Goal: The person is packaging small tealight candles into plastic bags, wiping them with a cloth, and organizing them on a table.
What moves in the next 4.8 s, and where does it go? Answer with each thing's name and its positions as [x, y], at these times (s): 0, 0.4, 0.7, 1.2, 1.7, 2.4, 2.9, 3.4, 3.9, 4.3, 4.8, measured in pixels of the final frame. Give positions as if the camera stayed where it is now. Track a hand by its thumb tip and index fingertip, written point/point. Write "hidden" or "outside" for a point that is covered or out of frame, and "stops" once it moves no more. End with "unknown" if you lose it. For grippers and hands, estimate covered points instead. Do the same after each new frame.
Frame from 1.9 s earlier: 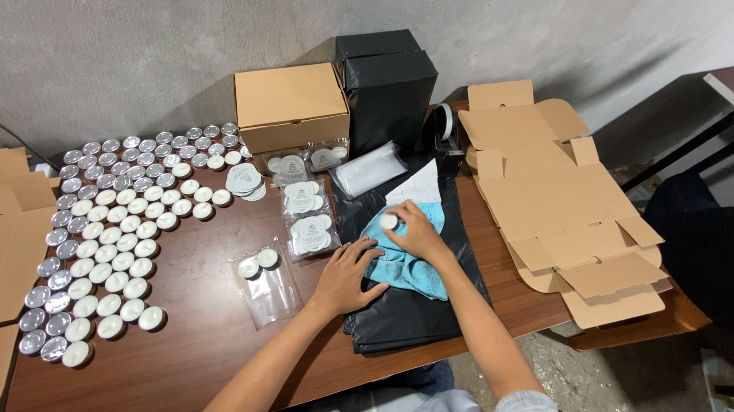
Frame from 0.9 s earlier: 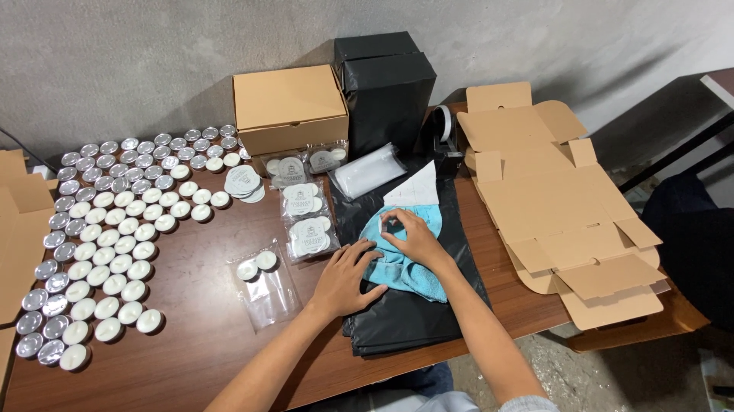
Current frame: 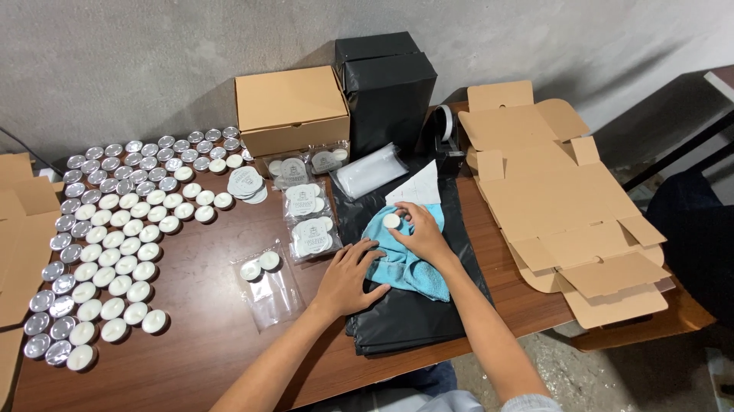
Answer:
white tealight candle: [391, 221] [389, 216] [391, 219] [378, 228] [289, 322] [278, 299] [270, 271] stops
white tealight candle: [155, 322] [155, 322] [155, 322] [155, 322] [155, 322] [155, 322] [155, 322] [155, 322] [171, 325] [211, 298] [377, 231]
left hand: [389, 287]/[384, 256] [389, 286]/[383, 256] [388, 287]/[384, 256] [297, 319]/[286, 287] [268, 316]/[264, 314] [263, 319]/[258, 314] [257, 318]/[257, 314] [252, 324]/[246, 316] [181, 333]/[161, 325] [228, 302]/[205, 283] [380, 241]/[372, 217]
right hand: [391, 231]/[395, 206] [387, 225]/[391, 211] [388, 230]/[393, 213] [375, 240]/[376, 220] [293, 332]/[288, 316] [287, 307]/[279, 304] [280, 322]/[283, 312] [279, 318]/[271, 279] [371, 232]/[378, 209] [414, 220]/[419, 205] [413, 220]/[418, 207]

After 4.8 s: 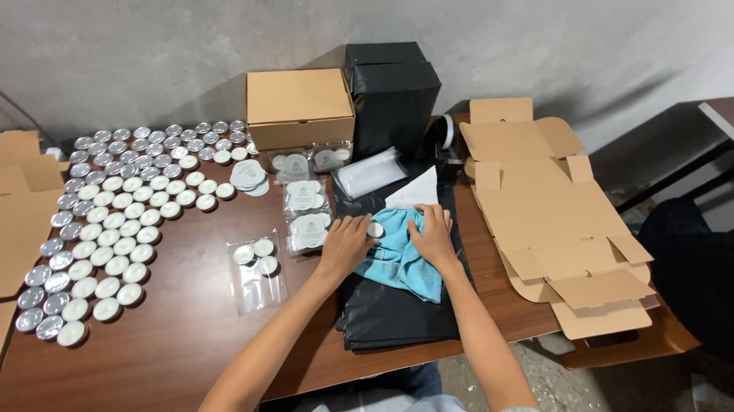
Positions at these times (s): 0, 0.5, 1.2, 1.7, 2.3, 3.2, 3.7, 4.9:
left hand: [376, 240]/[370, 216] [379, 267]/[372, 247] stops
right hand: [410, 222]/[416, 210] [375, 226]/[381, 219] stops

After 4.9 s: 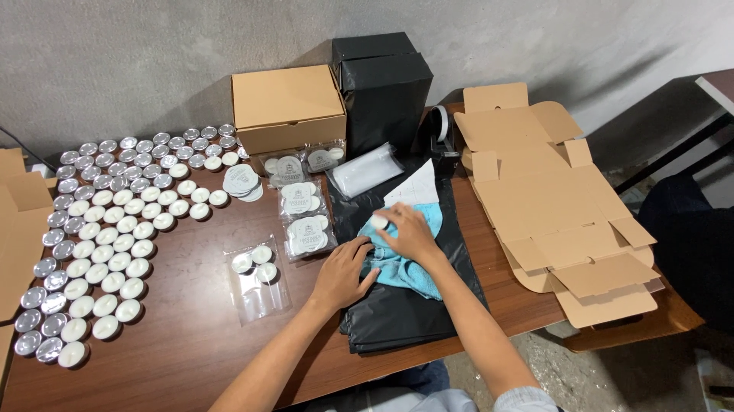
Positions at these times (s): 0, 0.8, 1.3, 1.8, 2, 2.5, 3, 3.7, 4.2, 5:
white tealight candle: [380, 222] [383, 225] [382, 223] [389, 217] [385, 226] [383, 227] [392, 219] [391, 213] [279, 329] [256, 298]
left hand: [377, 269]/[373, 248] [377, 270]/[373, 249] [377, 270]/[372, 249] [377, 270]/[372, 249] [377, 270]/[372, 249] [377, 270]/[372, 249] [377, 269]/[372, 249] [363, 271]/[361, 255] [251, 325]/[240, 311] [249, 321]/[248, 314]
right hand: [375, 230]/[377, 217] [380, 230]/[379, 224] [379, 234]/[381, 215] [389, 228]/[388, 206] [382, 234]/[380, 210] [382, 234]/[377, 218] [389, 228]/[396, 204] [389, 225]/[394, 202] [285, 339]/[276, 329] [270, 316]/[265, 306]

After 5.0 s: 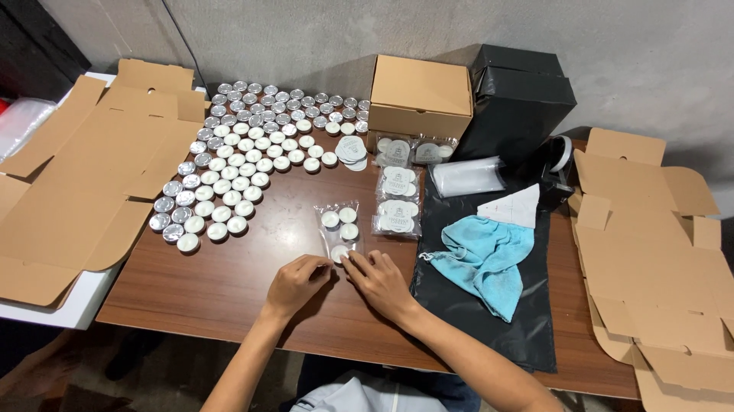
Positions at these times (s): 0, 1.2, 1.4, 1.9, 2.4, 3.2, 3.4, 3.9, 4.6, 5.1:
white tealight candle: [339, 253] [326, 243] stops
strip of clear tape: hidden hidden hidden hidden hidden hidden [559, 190] [560, 190] [570, 196] [555, 206]
left hand: [327, 271]/[330, 264] [330, 279]/[327, 274] [342, 266]/[338, 262] [439, 229]/[436, 222] [446, 226]/[444, 221] [533, 214]/[551, 182] [553, 215]/[573, 151] [549, 205]/[574, 157] [547, 194]/[560, 188] [548, 195]/[554, 186]
right hand: [349, 272]/[348, 262] [556, 197]/[555, 195] [575, 177]/[569, 185] [568, 172]/[572, 181] [570, 176]/[572, 181] [569, 174]/[573, 179] [569, 175]/[573, 179] [567, 182]/[574, 184] [562, 197]/[575, 198] [541, 212]/[564, 212]

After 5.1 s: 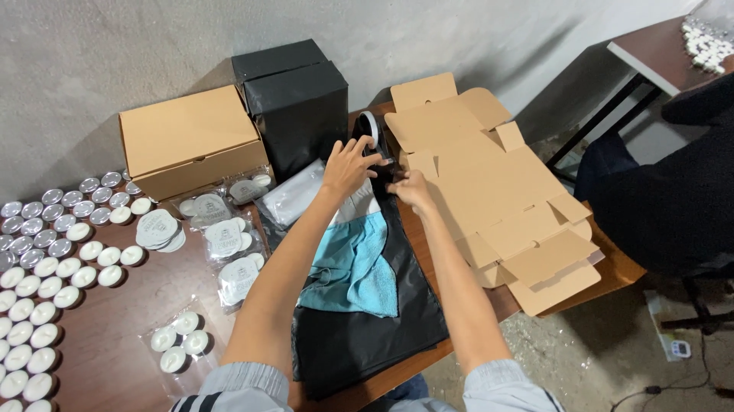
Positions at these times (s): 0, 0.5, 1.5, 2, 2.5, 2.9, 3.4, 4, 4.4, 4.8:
oval printed paper label: hidden hidden [153, 219] [120, 231] [198, 332] [234, 326] [239, 368] [225, 359] [219, 354] [202, 346]
strip of clear tape: [392, 174] [395, 169] [290, 210] [292, 212] [228, 247] [249, 249] [249, 289] hidden hidden hidden
left hand: [376, 173]/[374, 163] [351, 178]/[368, 157] [152, 239]/[151, 237] [127, 230]/[121, 226] [177, 324]/[180, 331] [197, 383]/[178, 348] [194, 390]/[181, 382] [203, 363]/[198, 363] [204, 363]/[200, 363] [211, 369]/[192, 363]
right hand: [382, 186]/[403, 174] [380, 205]/[396, 168] [291, 245]/[291, 207] [292, 246]/[292, 209] [227, 314]/[228, 243] [247, 314]/[256, 245] [250, 357]/[254, 287] [239, 352]/[258, 289] [233, 347]/[255, 290] [219, 342]/[242, 291]

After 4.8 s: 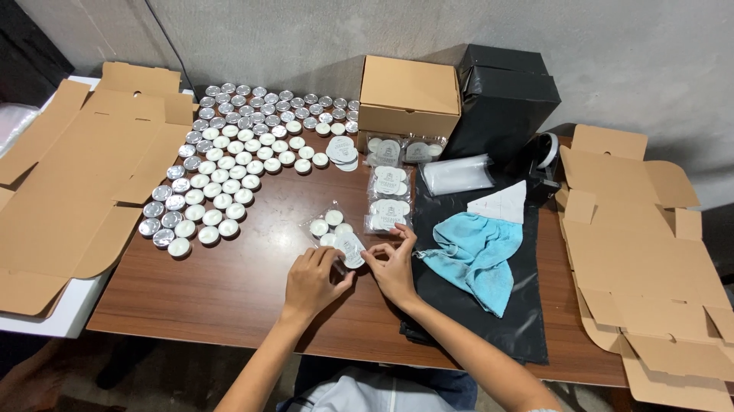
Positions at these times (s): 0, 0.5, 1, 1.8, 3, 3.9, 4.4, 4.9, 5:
clear plastic bag: [336, 238] [332, 232] [327, 231] [326, 231] [327, 229] [383, 263] [392, 256] stops
oval printed paper label: [350, 250] [343, 241] [332, 233] [326, 224] [326, 219] hidden hidden hidden hidden
strip of clear tape: hidden hidden hidden hidden hidden [444, 188] [456, 198] [447, 204] [451, 202]
left hand: [349, 270]/[341, 257] [338, 262]/[338, 259] [323, 259]/[327, 256] [321, 260]/[324, 257] [310, 262]/[314, 256] [357, 224]/[363, 229] [381, 222]/[380, 215] [381, 236]/[385, 226] [382, 236]/[386, 225]
right hand: [364, 253]/[396, 226] [348, 260]/[368, 234] [340, 249]/[350, 224] [329, 245]/[333, 219] [359, 253]/[355, 244] [407, 232]/[442, 188] [418, 234]/[455, 198] [409, 244]/[445, 207] [412, 241]/[448, 204]

